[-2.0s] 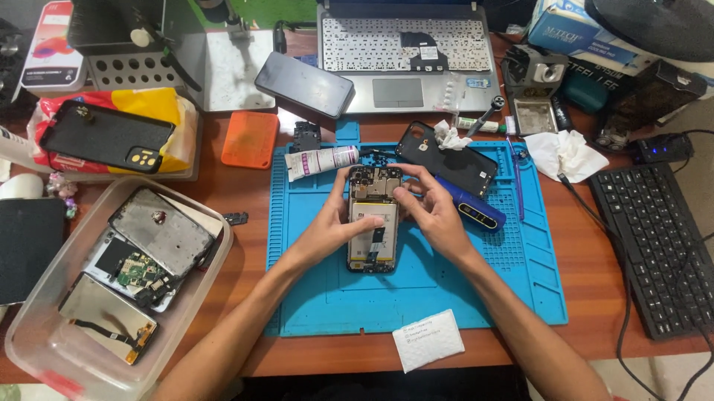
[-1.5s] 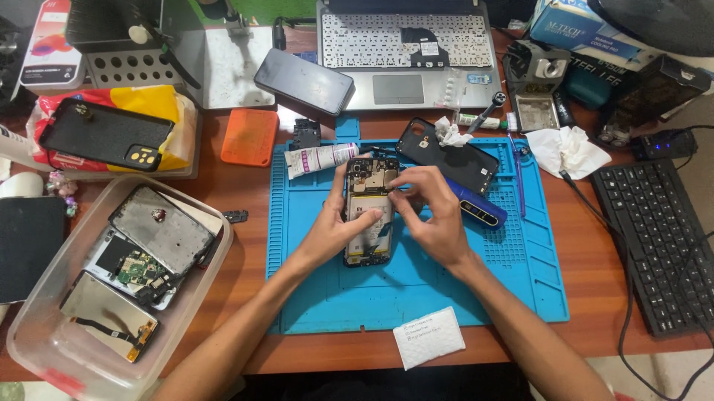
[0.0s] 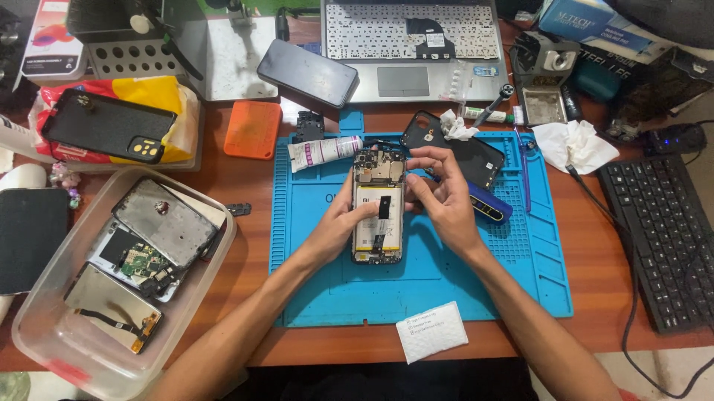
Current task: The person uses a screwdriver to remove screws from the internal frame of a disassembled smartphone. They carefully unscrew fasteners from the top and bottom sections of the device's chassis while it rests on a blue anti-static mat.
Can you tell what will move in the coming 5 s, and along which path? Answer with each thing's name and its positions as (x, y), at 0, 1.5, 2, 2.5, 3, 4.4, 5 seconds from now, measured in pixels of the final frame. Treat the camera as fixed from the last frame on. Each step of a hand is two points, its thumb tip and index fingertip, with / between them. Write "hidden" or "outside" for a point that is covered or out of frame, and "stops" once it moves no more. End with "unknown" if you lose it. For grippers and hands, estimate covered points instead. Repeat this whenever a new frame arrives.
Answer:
opened smartphone with exposed battery: (378, 207) (305, 205) (326, 212) (366, 209) (368, 210) (372, 219) (375, 237)
small black motherboard cover: (310, 125) (295, 122) (329, 108) (417, 154) (388, 176) (375, 182) (379, 201)
left hand: (383, 207)/(372, 161) (332, 202)/(306, 164) (345, 207)/(318, 169) (356, 186)/(351, 165) (384, 215)/(355, 161) (367, 198)/(377, 171) (371, 195)/(389, 178)
right hand: (411, 175)/(413, 151) (286, 144)/(301, 119) (347, 106)/(346, 103) (433, 165)/(440, 136) (407, 183)/(410, 157) (390, 188)/(396, 165) (388, 187)/(377, 192)

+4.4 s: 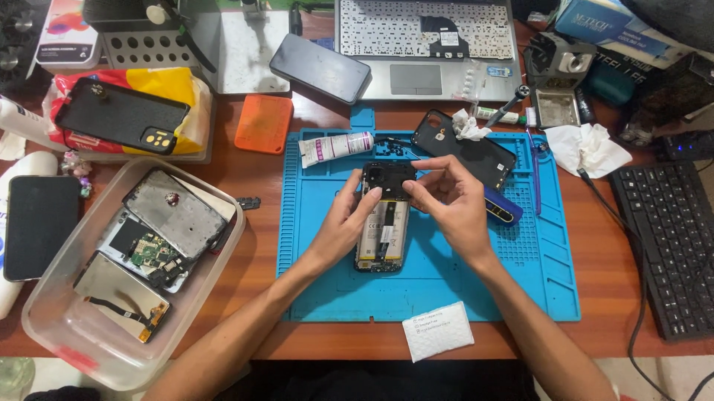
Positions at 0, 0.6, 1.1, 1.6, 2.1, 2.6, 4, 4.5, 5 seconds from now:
opened smartphone with exposed battery: (384, 217) (386, 235) (385, 232) (376, 231) (374, 239) (380, 250) (381, 259) stops
small black motherboard cover: (389, 180) (392, 200) (387, 195) (378, 193) (372, 197) (379, 209) (386, 218) stops
gray precision screwdriver: (505, 108) (505, 108) (505, 108) (505, 108) (505, 108) (510, 104) (508, 134) (532, 139) (528, 120)
black phone back cover: (464, 148) (464, 148) (464, 148) (464, 148) (464, 148) (464, 148) (464, 148) (467, 150) (453, 115)
small crumpled white tissue: (469, 125) (469, 125) (469, 125) (469, 125) (469, 125) (469, 125) (469, 124) (518, 106) (518, 106)
left hand: (380, 196)/(390, 170) (384, 193)/(402, 177) (374, 189)/(385, 171) (391, 201)/(388, 195) (385, 206)/(381, 201) (397, 211)/(378, 201) (391, 210)/(386, 206) stops
right hand: (403, 187)/(409, 164) (401, 186)/(389, 190) (400, 186)/(395, 188) (394, 195)/(393, 191) (535, 111)/(558, 94) (501, 108)/(516, 110) (490, 139)/(495, 130) (510, 154)/(513, 148) (508, 125)/(505, 124)

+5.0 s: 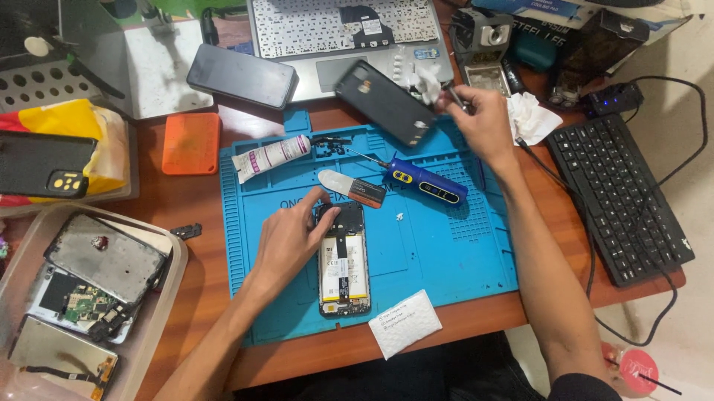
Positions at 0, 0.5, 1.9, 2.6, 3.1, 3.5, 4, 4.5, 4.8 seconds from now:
gray precision screwdriver: (457, 98) (503, 114) (440, 121) (354, 189) (356, 185) (346, 188) (330, 174) (339, 175) (338, 180)
tiny magnet with screws: hidden (480, 125) hidden (294, 195) (302, 194) (315, 194) (305, 193) (313, 190) (316, 191)
left hand: (334, 212)/(330, 209) (335, 213)/(331, 209) (426, 126)/(425, 124) (302, 194)/(305, 193) (291, 196)/(303, 188) (314, 201)/(315, 190) (309, 197)/(306, 188) (312, 195)/(311, 186) (314, 199)/(316, 190)
right hand: (438, 106)/(434, 106) (488, 129)/(485, 119) (419, 134)/(430, 118) (350, 199)/(345, 180) (352, 191)/(345, 178) (329, 196)/(329, 184) (305, 191)/(308, 184) (313, 190)/(313, 186) (326, 189)/(321, 185)

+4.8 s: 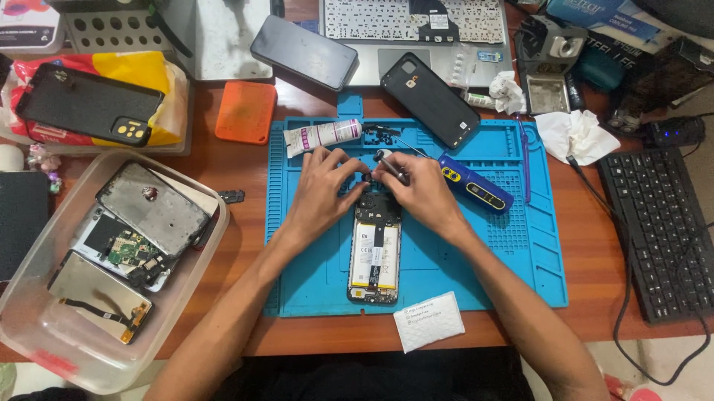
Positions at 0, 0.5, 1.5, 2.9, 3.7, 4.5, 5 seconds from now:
gray precision screwdriver: (392, 168) (389, 176) (421, 143) (440, 159) (432, 199) (432, 212) (418, 240)
left hand: (363, 184)/(367, 175) (352, 182)/(354, 172) (368, 191)/(372, 184) (384, 196)/(386, 173) (366, 216)/(384, 217) (380, 203)/(388, 192) (381, 198)/(388, 191)
right hand: (377, 175)/(373, 171) (392, 177)/(385, 178) (414, 148)/(417, 140) (433, 168)/(469, 135) (434, 204)/(455, 189) (432, 223)/(414, 197) (412, 241)/(397, 228)

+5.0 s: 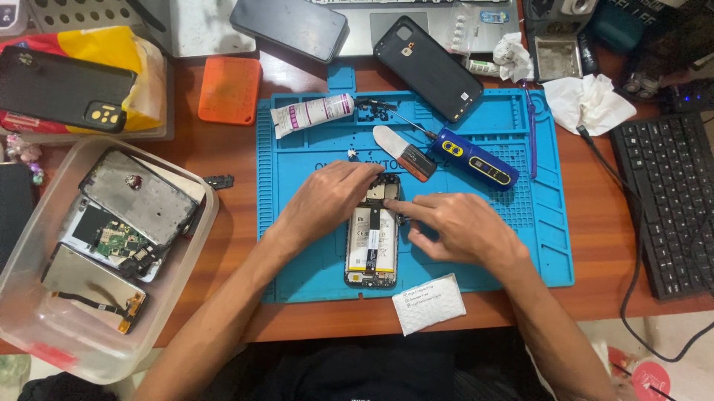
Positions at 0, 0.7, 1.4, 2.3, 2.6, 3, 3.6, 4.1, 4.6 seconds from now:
gray precision screwdriver: (415, 223) (414, 223) (418, 226) (447, 177) (441, 177) (449, 163) (444, 164) (427, 173) (426, 174)
left hand: (374, 180)/(382, 173) (373, 185)/(385, 174) (372, 186)/(384, 175) (369, 202)/(382, 191) (368, 210)/(387, 196) (365, 212)/(389, 195) (368, 211)/(388, 193) (357, 220)/(390, 195) (352, 230)/(376, 198)
right hand: (408, 225)/(393, 211) (412, 221)/(398, 209) (406, 225)/(391, 210) (453, 190)/(435, 183) (437, 183)/(460, 154) (452, 164)/(484, 145) (448, 167)/(478, 144) (426, 176)/(449, 154) (430, 176)/(454, 153)

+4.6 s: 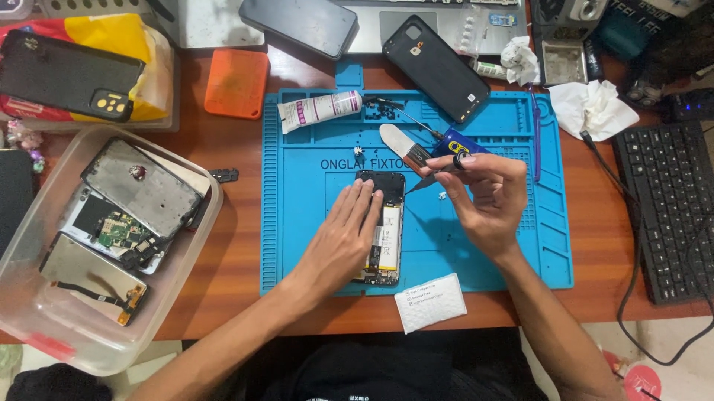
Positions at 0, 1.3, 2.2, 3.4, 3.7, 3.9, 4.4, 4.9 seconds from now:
gray precision screwdriver: (437, 174) (421, 185) (442, 136) (423, 149) (425, 149) (426, 150) (431, 148) (427, 152)
left hand: (358, 227)/(384, 196) (365, 205)/(401, 191) (362, 167)/(380, 161) (365, 165)/(366, 160) (365, 165)/(367, 163) (364, 166)/(367, 164) (353, 164)/(348, 165) (365, 173)/(370, 165)
right hand: (440, 176)/(467, 153) (414, 186)/(431, 179) (434, 143)/(439, 118) (428, 149)/(434, 140) (428, 151)/(435, 141) (427, 151)/(436, 142) (434, 149)/(441, 140) (429, 153)/(435, 143)

